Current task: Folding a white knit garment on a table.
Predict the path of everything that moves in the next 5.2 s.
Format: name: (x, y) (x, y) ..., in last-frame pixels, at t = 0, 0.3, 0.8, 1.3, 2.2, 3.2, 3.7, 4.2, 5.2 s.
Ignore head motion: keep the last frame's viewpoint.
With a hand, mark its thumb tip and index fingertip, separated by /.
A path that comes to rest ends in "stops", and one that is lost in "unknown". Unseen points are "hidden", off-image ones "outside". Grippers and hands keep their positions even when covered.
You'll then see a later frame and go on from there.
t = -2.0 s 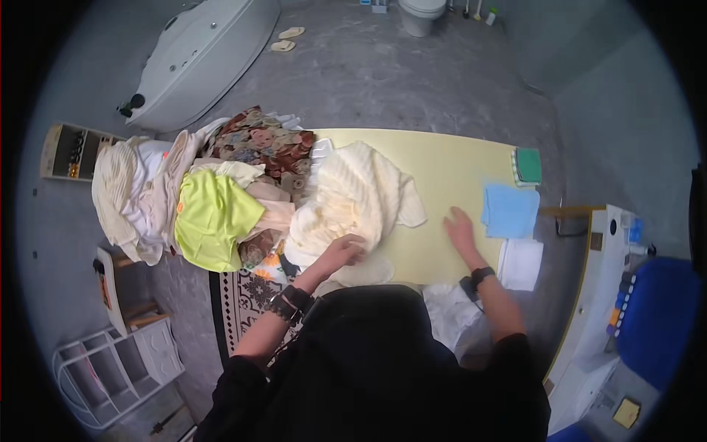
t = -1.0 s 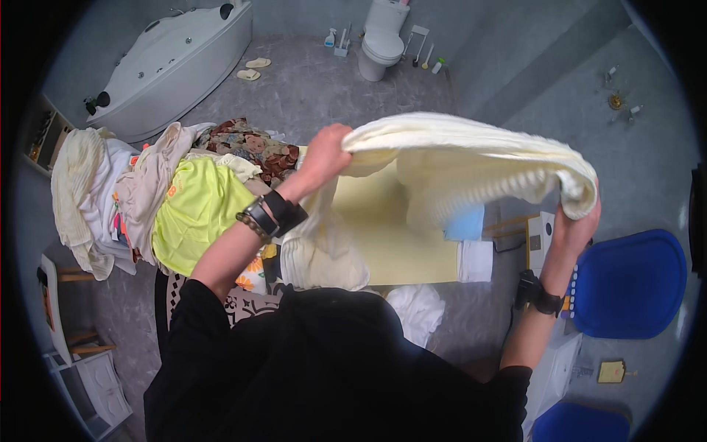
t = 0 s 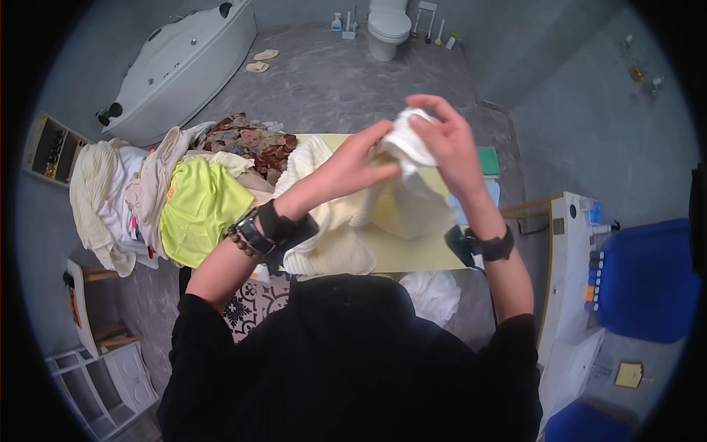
cream-white ribbed knit cloth: (376, 199) (360, 187) (316, 195) (339, 187) (329, 194) (321, 189) (326, 189) (326, 190) (324, 214)
left hand: (398, 166)/(402, 128) (364, 136)/(374, 123) (301, 142)/(310, 111) (277, 107)/(279, 107) (231, 114)/(244, 119) (354, 212)/(363, 210) (353, 218)/(362, 209) (355, 228)/(363, 213) (303, 277)/(317, 274)
right hand: (420, 116)/(412, 106) (421, 167)/(427, 138) (334, 210)/(331, 185) (452, 195)/(460, 194) (475, 235)/(476, 233) (368, 218)/(377, 188) (372, 215)/(375, 210) (370, 211)/(377, 199) (377, 213)/(388, 215)

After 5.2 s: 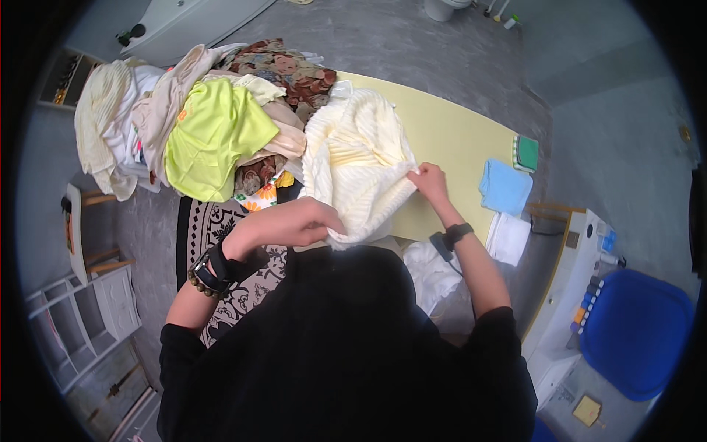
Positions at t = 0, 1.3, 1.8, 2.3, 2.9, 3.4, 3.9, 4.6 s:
cream-white ribbed knit cloth: (356, 164) outside outside outside outside outside outside (272, 439)

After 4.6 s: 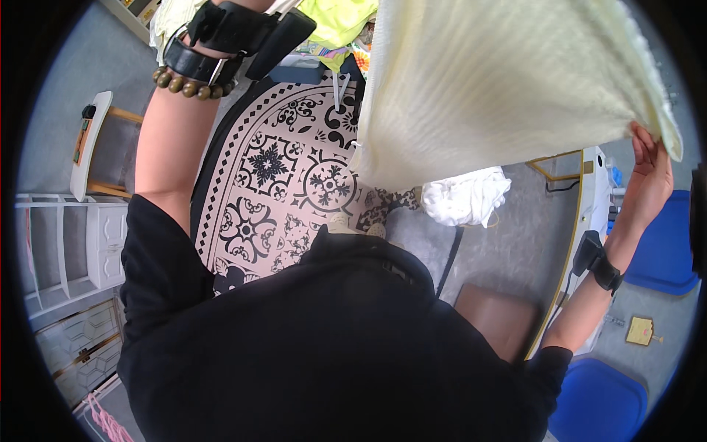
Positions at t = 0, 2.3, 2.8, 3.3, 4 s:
cream-white ribbed knit cloth: (486, 88) (540, 51) (529, 28) (521, 15) (481, 51)

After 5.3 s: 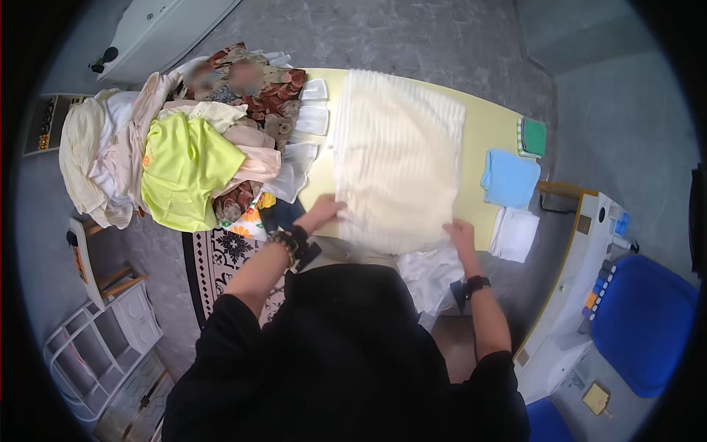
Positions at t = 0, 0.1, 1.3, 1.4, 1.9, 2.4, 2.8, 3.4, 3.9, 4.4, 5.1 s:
cream-white ribbed knit cloth: (398, 164) (399, 160) (419, 144) (408, 148) (406, 155) (410, 150) (409, 147) (403, 144) (405, 145) (402, 148) (406, 151)
left hand: (348, 207)/(349, 206) (345, 194)/(346, 194) (349, 146)/(342, 141) (349, 188)/(343, 183) (368, 199)/(366, 201) (359, 223)/(350, 226) (366, 215)/(365, 220) (344, 214)/(337, 214) (347, 225)/(338, 216) (354, 216)/(355, 212) (365, 204)/(364, 203)
right hand: (444, 225)/(452, 233) (449, 216)/(455, 223) (535, 179)/(531, 167) (494, 203)/(493, 195) (380, 224)/(391, 199) (387, 203)/(384, 190) (396, 215)/(385, 207) (365, 226)/(365, 214) (362, 226)/(364, 219) (364, 225)/(365, 216) (370, 222)/(370, 211)

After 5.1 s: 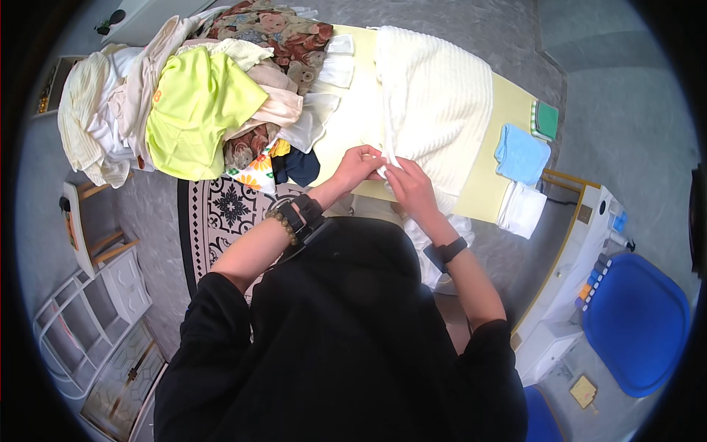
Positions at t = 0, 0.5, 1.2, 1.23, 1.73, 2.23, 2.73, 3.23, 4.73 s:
cream-white ribbed knit cloth: (431, 110) (434, 113) (427, 118) (429, 118) (430, 120) (423, 118) (418, 124) (410, 136) (353, 313)
left hand: (385, 159)/(383, 159) (387, 157)/(391, 165) (387, 146)/(389, 155) (387, 145)/(389, 155) (373, 139)/(377, 149) (372, 137)/(375, 147) (341, 130)/(346, 140) (326, 140)/(333, 148) (282, 278)/(289, 277)
right hand: (390, 176)/(391, 165) (402, 178)/(395, 168) (451, 186)/(452, 188) (451, 185)/(452, 188) (463, 200)/(458, 204) (421, 208)/(417, 209) (445, 210)/(437, 203) (473, 214)/(469, 212) (448, 335)/(442, 326)

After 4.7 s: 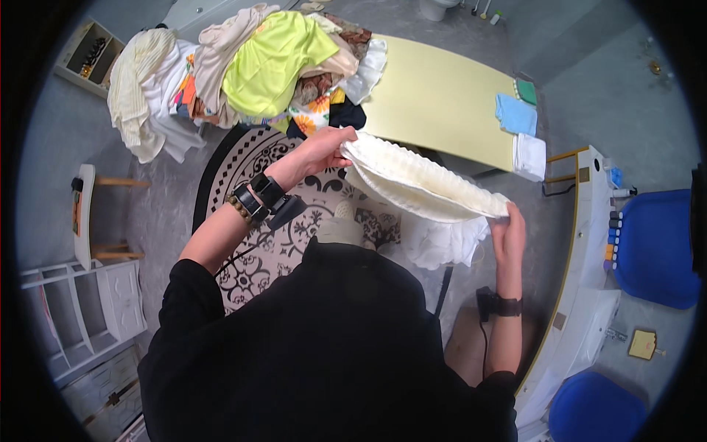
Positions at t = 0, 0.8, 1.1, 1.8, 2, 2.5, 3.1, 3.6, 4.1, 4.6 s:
cream-white ribbed knit cloth: (420, 182) (381, 227) (363, 227) (359, 229) (361, 235) (353, 232) (353, 228) (354, 219) (351, 213) (360, 223)
left hand: (354, 136)/(358, 144) (311, 196)/(314, 198) (296, 201)/(300, 198) (293, 195)/(293, 186) (287, 195)/(294, 187) (275, 194)/(286, 184) (278, 205)/(290, 183) (284, 189)/(292, 173) (268, 175)/(278, 166) (284, 183)/(292, 178)
right hand: (510, 203)/(502, 197) (469, 233)/(462, 239) (450, 234)/(441, 237) (452, 243)/(444, 247) (449, 239)/(447, 233) (424, 260)/(432, 237) (428, 260)/(437, 238) (445, 261)/(443, 237) (442, 243)/(448, 225) (450, 259)/(454, 234)

